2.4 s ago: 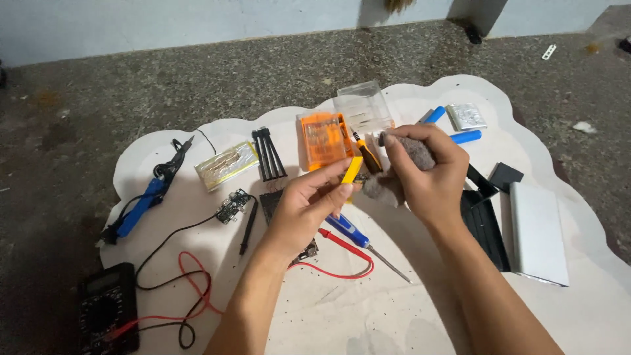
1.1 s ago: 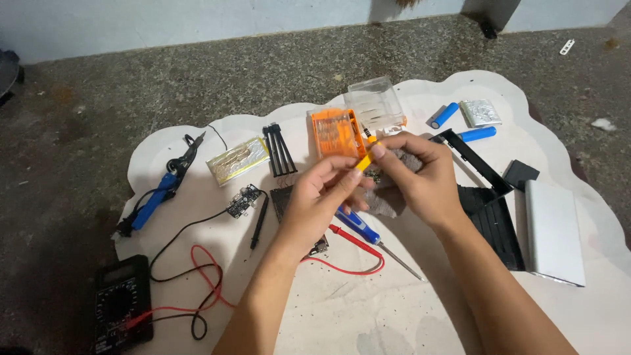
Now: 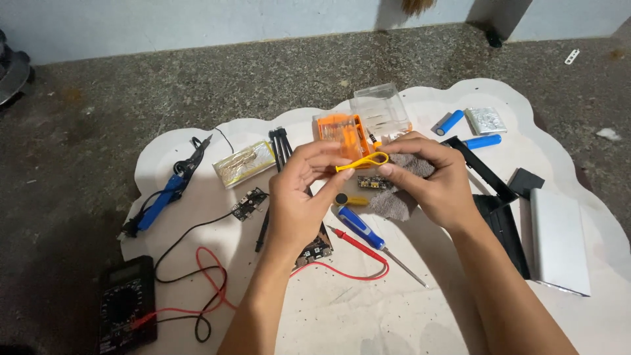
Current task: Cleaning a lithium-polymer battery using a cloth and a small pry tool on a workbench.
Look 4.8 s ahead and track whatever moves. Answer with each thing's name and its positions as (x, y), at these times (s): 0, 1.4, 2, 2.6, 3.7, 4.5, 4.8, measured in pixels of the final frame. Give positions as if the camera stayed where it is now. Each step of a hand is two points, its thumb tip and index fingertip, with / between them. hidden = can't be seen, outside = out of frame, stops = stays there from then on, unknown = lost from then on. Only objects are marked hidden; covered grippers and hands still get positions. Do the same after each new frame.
yellow looped strap: (362, 162) (365, 173) (360, 175) (356, 181) (360, 179) stops
left hand: (351, 173)/(340, 145) (350, 182)/(356, 170) (349, 182)/(351, 168) (360, 189)/(359, 163) (354, 182)/(352, 160) (355, 179)/(349, 164) (354, 179)/(358, 168)
right hand: (377, 170)/(379, 148) (374, 181)/(376, 166) (379, 181)/(380, 169) (372, 185)/(373, 175) (380, 184)/(383, 174) stops

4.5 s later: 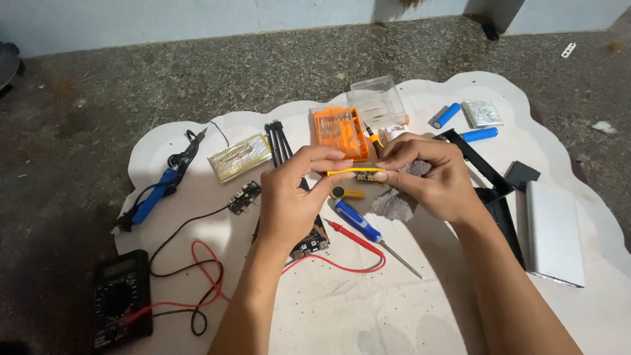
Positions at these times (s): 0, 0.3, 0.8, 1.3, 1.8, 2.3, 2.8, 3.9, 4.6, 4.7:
yellow looped strap: (356, 170) (356, 170) (346, 180) (341, 182) (340, 179) (362, 157) (348, 167) hidden hidden (362, 186)
gray cloth: (399, 192) (397, 192) (393, 196) (391, 195) (392, 196) (401, 184) (395, 191) (364, 166) stops
left hand: (351, 173)/(346, 157) (351, 173)/(355, 161) (357, 180)/(357, 169) (357, 183)/(356, 173) (355, 183)/(356, 170) (344, 170)/(343, 157) (352, 176)/(348, 158) (360, 185)/(364, 167) (370, 192)/(368, 163) (372, 194)/(370, 164)
right hand: (374, 178)/(378, 169) (371, 177)/(377, 168) (365, 185)/(367, 176) (365, 184)/(365, 174) (364, 180)/(361, 168) (381, 160)/(382, 153) (368, 170)/(367, 155) (354, 166)/(355, 147) (359, 165)/(360, 138) (361, 171)/(361, 150)

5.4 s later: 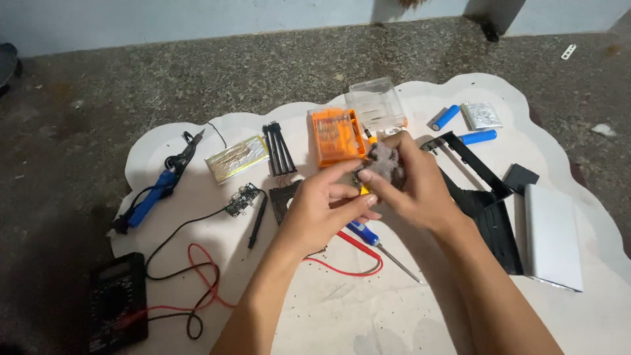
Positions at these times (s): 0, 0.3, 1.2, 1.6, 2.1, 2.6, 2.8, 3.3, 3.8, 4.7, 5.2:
yellow looped strap: (365, 188) (366, 185) (365, 183) (382, 192) (374, 191) (366, 189) (369, 182) (369, 194) (369, 184) (373, 190) (372, 190)
gray cloth: (383, 165) (384, 160) (391, 160) (420, 141) (388, 185) (388, 173) (390, 174) (400, 164) (390, 172) (392, 167) (400, 151)
left hand: (372, 203)/(368, 166) (376, 203)/(366, 163) (374, 203)/(369, 164) (386, 222)/(385, 180) (377, 214)/(373, 169) (372, 209)/(370, 163) (375, 215)/(374, 166) (377, 216)/(377, 172) stops
right hand: (365, 178)/(379, 158) (382, 164)/(382, 156) (383, 160)/(388, 154) (412, 141)/(416, 137) (367, 189)/(380, 179) (373, 169)/(384, 166) (357, 190)/(380, 164) (365, 175)/(397, 151) (352, 198)/(386, 160) (357, 203)/(393, 155) (366, 177)/(409, 133)

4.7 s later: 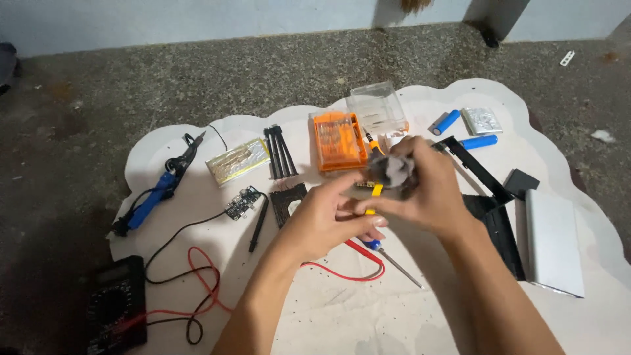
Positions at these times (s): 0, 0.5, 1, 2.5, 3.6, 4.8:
yellow looped strap: (376, 194) (374, 194) (373, 192) (372, 183) (353, 160) (337, 153)
gray cloth: (394, 172) (403, 155) (388, 170) (384, 166) (389, 147) (387, 143)
left hand: (382, 224)/(382, 177) (377, 223)/(379, 175) (377, 221)/(380, 175) (371, 189)/(382, 201) (352, 169)/(364, 178) (335, 162)/(346, 159)
right hand: (359, 207)/(396, 159) (369, 181)/(411, 138) (358, 209)/(395, 160) (385, 166)/(378, 155) (392, 145)/(380, 145) (382, 133)/(369, 133)

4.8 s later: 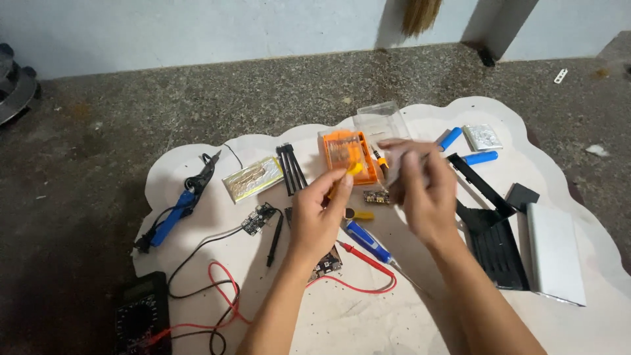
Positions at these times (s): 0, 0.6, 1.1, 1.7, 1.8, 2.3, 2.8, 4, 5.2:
yellow looped strap: (350, 173) (386, 190) (384, 193) (340, 187) (342, 191) (378, 175) (412, 226) (404, 231) (404, 231)
gray cloth: (397, 164) (423, 164) (398, 172) (401, 176) (408, 190) (407, 194) (439, 197) (385, 179) (302, 186)
silver pouch battery with yellow edges: (253, 179) (253, 179) (253, 179) (253, 179) (253, 179) (253, 179) (253, 179) (256, 174) (311, 158)
left hand: (348, 181)/(358, 177) (376, 199)/(390, 194) (374, 205)/(387, 203) (332, 178)/(353, 195) (335, 177)/(356, 200) (333, 178)/(345, 183) (213, 162)/(231, 179) (269, 184)/(247, 159) (269, 162)/(328, 141)
right hand: (392, 155)/(380, 154) (417, 150)/(413, 154) (391, 167)/(384, 177) (414, 157)/(402, 182) (410, 156)/(405, 194) (402, 160)/(397, 168) (399, 205)/(411, 203) (385, 165)/(388, 158) (328, 210)/(303, 202)

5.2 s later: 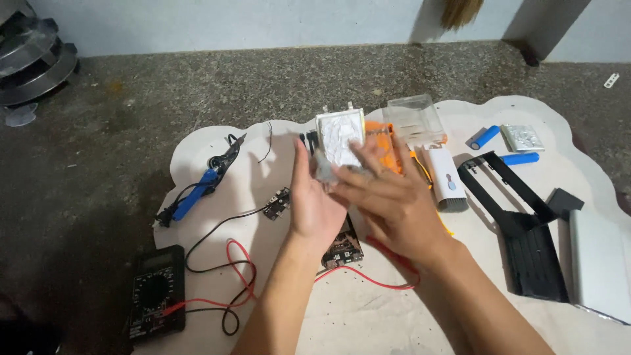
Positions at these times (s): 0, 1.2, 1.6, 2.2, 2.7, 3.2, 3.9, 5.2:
gray cloth: (330, 170) (346, 180) (410, 156) (388, 162) (347, 184) (384, 153) (429, 128) (361, 177)
silver pouch battery with yellow edges: (342, 141) (347, 172) (357, 174) (330, 185) (351, 190) (363, 192) (362, 171) (366, 170)
left hand: (299, 141)/(359, 127) (323, 134)/(340, 138) (324, 141)/(365, 145) (311, 142)/(355, 137) (325, 151)/(367, 149) (351, 148)/(380, 153) (349, 149)/(361, 138) (333, 148)/(380, 158)
right hand: (355, 197)/(331, 186) (362, 190)/(344, 180) (405, 151)/(398, 141) (383, 167)/(388, 147) (359, 182)/(352, 175) (394, 154)/(390, 144) (429, 138)/(430, 112) (383, 188)/(391, 140)

